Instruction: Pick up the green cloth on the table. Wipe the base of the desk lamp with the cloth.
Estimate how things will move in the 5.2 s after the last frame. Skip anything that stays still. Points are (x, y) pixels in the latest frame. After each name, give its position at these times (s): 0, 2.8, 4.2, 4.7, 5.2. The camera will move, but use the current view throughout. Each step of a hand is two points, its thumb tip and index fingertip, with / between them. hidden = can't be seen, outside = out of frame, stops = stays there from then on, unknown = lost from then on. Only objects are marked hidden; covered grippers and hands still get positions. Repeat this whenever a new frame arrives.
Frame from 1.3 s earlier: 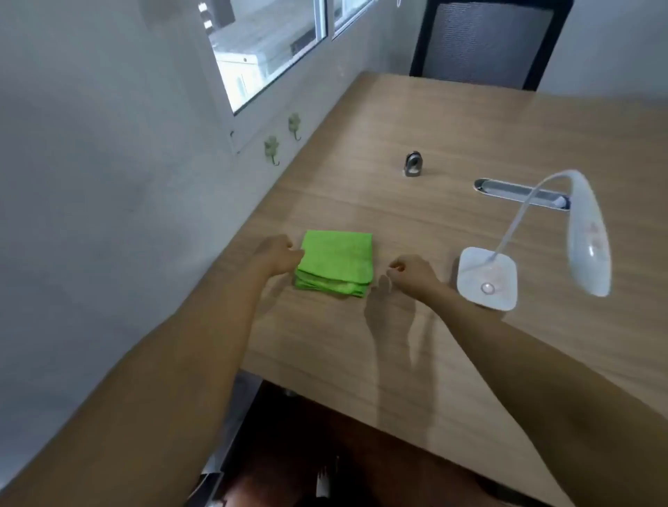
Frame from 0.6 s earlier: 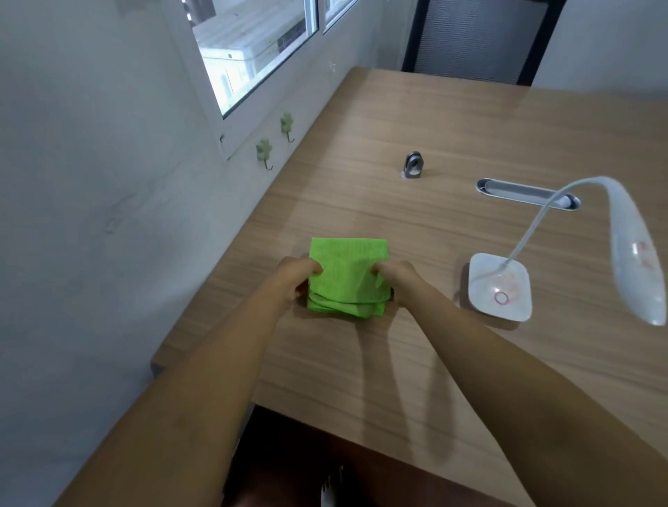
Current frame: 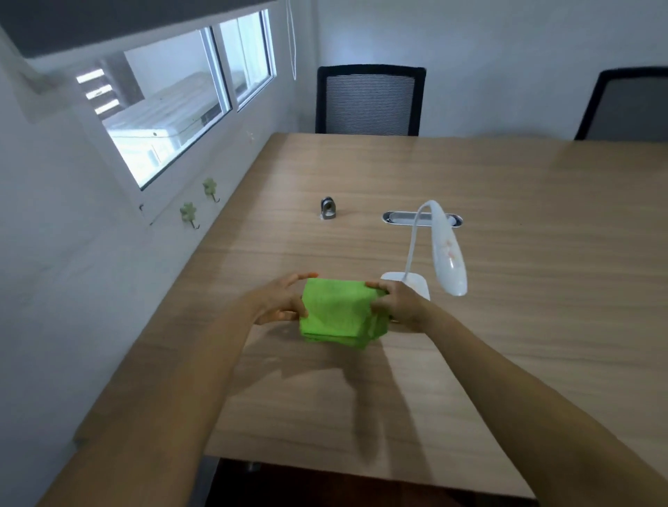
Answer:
green cloth: (342, 310) (402, 291) hidden hidden (428, 313)
left hand: (306, 315)/(322, 278) (393, 316)/(388, 271) (394, 315)/(393, 274) stops
right hand: (375, 308)/(367, 286) (420, 297)/(404, 293) unknown

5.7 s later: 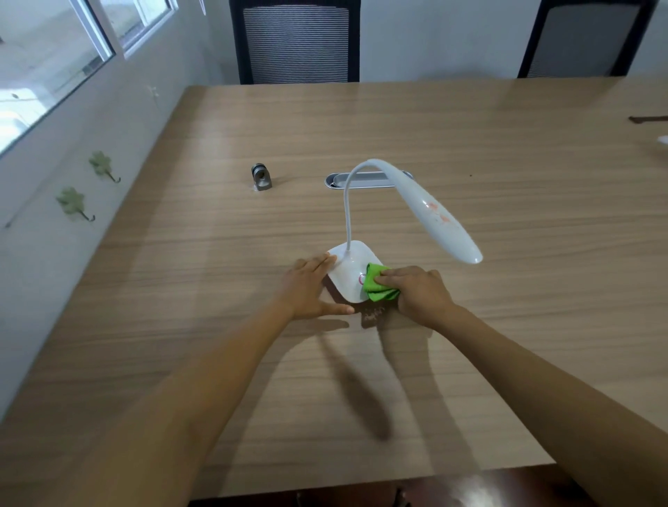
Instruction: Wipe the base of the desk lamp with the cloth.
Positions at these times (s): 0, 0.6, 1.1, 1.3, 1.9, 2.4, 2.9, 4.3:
green cloth: (376, 283) (366, 265) (359, 269) (354, 278) (350, 288) (363, 281) (363, 273) (361, 270)
white gooseneck desk lamp: (353, 271) (345, 276) stops
left hand: (355, 310)/(332, 255) (347, 328)/(327, 276) (334, 297)/(326, 251) (334, 300)/(326, 254) (335, 301)/(327, 255) (332, 300)/(327, 255) stops
right hand: (401, 292)/(373, 276) (390, 273)/(365, 257) (383, 283)/(361, 262) (372, 307)/(354, 277) (369, 309)/(348, 288) (382, 291)/(360, 273) (377, 288)/(360, 269) (369, 277)/(359, 263)

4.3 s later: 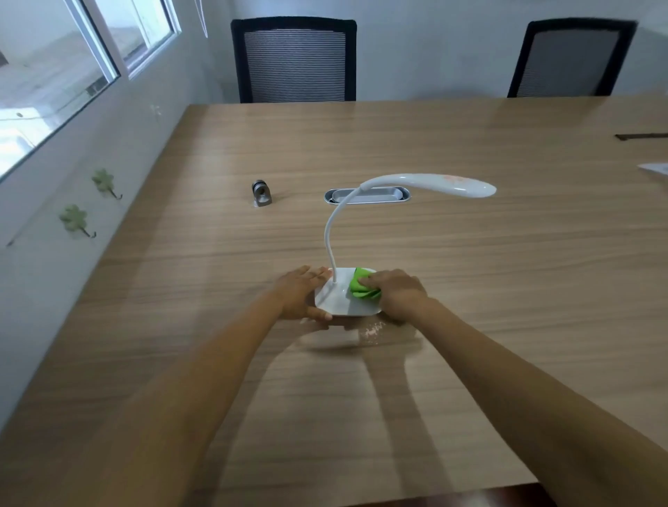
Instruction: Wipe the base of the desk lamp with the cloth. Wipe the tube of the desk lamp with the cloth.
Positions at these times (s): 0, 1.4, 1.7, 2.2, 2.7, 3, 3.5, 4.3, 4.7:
green cloth: (361, 284) (510, 138) (426, 177) (500, 169) (504, 178) (447, 191) (420, 190) (489, 182) (465, 186)
left hand: (332, 319)/(328, 270) (383, 169)/(382, 158) (383, 169)/(382, 158) (388, 171)/(388, 158) (387, 169)/(387, 156) (386, 170)/(388, 155) (387, 169)/(392, 157) stops
right hand: (370, 292)/(360, 278) (545, 173)/(519, 125) (470, 190)/(430, 164) (532, 200)/(504, 162) (534, 210)/(506, 170) (485, 214)/(450, 183) (459, 209)/(423, 183) (514, 210)/(491, 172) (493, 213)/(467, 177)

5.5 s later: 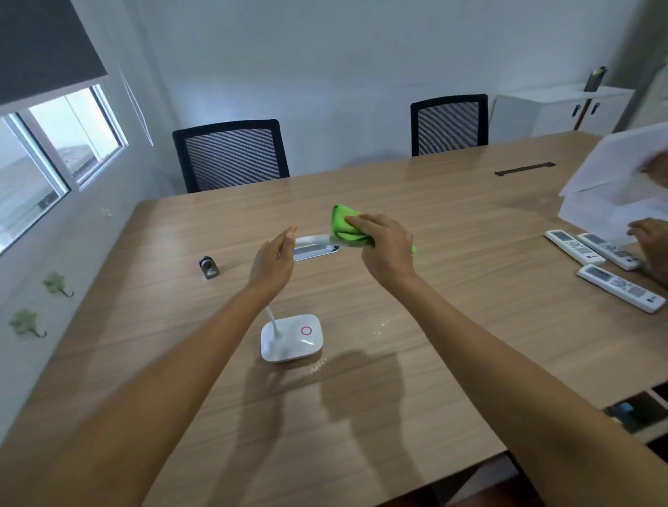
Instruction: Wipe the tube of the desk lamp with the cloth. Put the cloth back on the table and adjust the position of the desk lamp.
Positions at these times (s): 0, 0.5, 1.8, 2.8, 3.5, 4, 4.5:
green cloth: (347, 227) (385, 264) (175, 402) (137, 396) stops
left hand: (290, 232)/(294, 223) (286, 235)/(285, 220) (155, 437)/(158, 432) (111, 390)/(84, 384) (277, 378)/(269, 354) (282, 366)/(269, 349) (270, 348)/(260, 331)
right hand: (373, 244)/(349, 219) (400, 283)/(387, 255) (194, 370)/(195, 367) (177, 381)/(180, 382) (320, 325)/(313, 306) (324, 333)/(304, 321) (319, 369)/(314, 356)

